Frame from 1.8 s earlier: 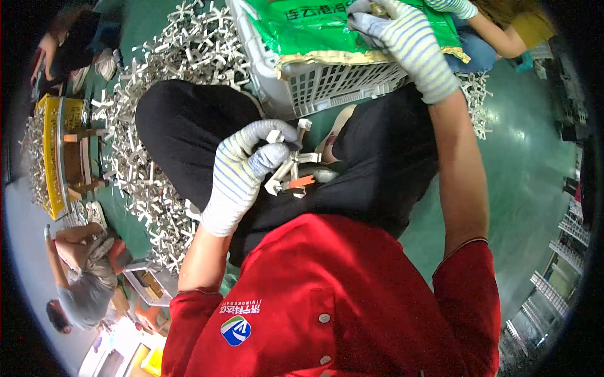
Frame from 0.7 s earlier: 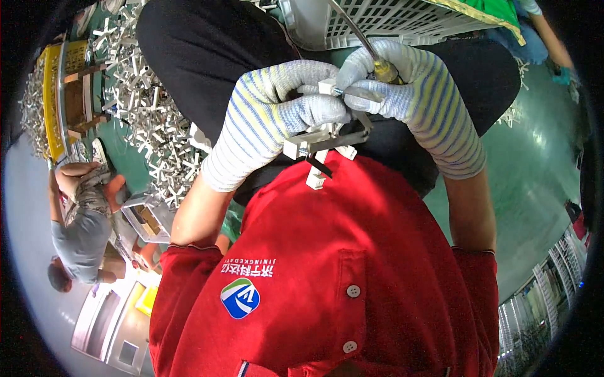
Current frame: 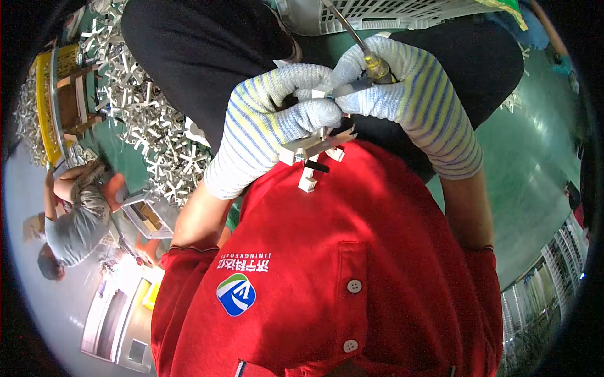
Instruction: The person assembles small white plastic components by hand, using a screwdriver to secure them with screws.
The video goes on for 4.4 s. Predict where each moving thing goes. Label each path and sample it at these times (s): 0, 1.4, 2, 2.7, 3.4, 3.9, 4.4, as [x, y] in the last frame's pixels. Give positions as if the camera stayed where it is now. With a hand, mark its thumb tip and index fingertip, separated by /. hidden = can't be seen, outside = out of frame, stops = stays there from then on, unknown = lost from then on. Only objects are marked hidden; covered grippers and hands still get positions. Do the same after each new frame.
white plastic multi-arm component: [315, 144] [324, 154] [323, 159] [317, 155] [330, 165] [329, 166] [315, 155]
yellow-handled screwdriver: [372, 60] [403, 141] [401, 137] [409, 121] [434, 140] [417, 141] [400, 131]
thin metal strip: [347, 90] [343, 95] [350, 98] [358, 102] [374, 118] [369, 118] [352, 108]
left hand: [332, 111]/[333, 87] [318, 127]/[324, 107] [329, 132]/[331, 111] [328, 128]/[328, 112] [341, 136]/[345, 119] [344, 148]/[349, 121] [328, 137]/[331, 114]
right hand: [340, 98]/[345, 86] [418, 163]/[409, 130] [423, 154]/[417, 121] [417, 132]/[409, 97] [432, 154]/[429, 113] [441, 150]/[431, 109] [402, 149]/[396, 119]

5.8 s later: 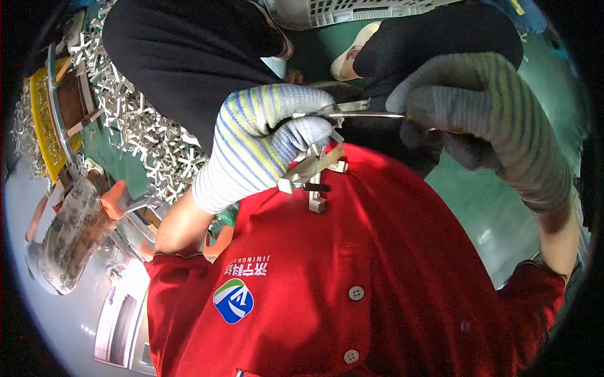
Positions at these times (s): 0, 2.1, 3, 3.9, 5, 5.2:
white plastic multi-arm component: [315, 163] [328, 101] [328, 28] [323, 89] [320, 132] [323, 134]
yellow-handled screwdriver: [408, 117] [380, 44] outside outside [360, 42] [364, 43]
thin metal strip: hidden hidden hidden [449, 37] [358, 104] [363, 106]
left hand: [326, 133]/[328, 112] [299, 82]/[311, 42] [321, 24]/outside [314, 65]/[323, 42] [324, 92]/[324, 65] [328, 93]/[326, 64]
right hand: [419, 102]/[413, 104] [372, 65]/[367, 53] outside outside [339, 66]/[330, 66] [348, 92]/[343, 71]

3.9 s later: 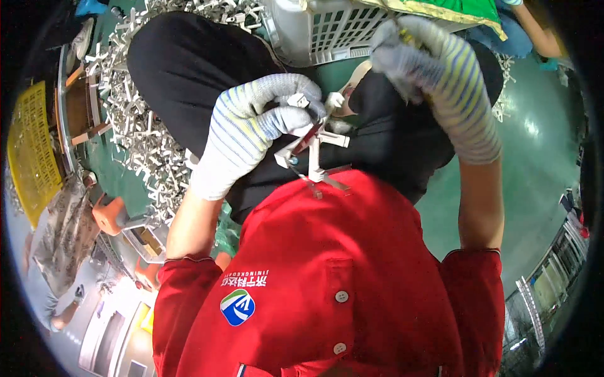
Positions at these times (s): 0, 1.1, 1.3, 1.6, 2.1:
white plastic multi-arm component: [313, 136] [311, 169] [313, 170] [313, 170] [299, 169]
yellow-handled screwdriver: [406, 36] [342, 98] [346, 97] [342, 100] [336, 98]
thin metal strip: [408, 90] [340, 147] [344, 147] [340, 147] [329, 148]
left hand: [307, 117]/[315, 97] [314, 138]/[315, 116] [317, 139]/[316, 115] [314, 137]/[314, 116] [300, 140]/[302, 120]
right hand: [385, 51]/[376, 47] [326, 118]/[319, 116] [333, 137]/[329, 120] [328, 121]/[323, 118] [314, 124]/[313, 120]

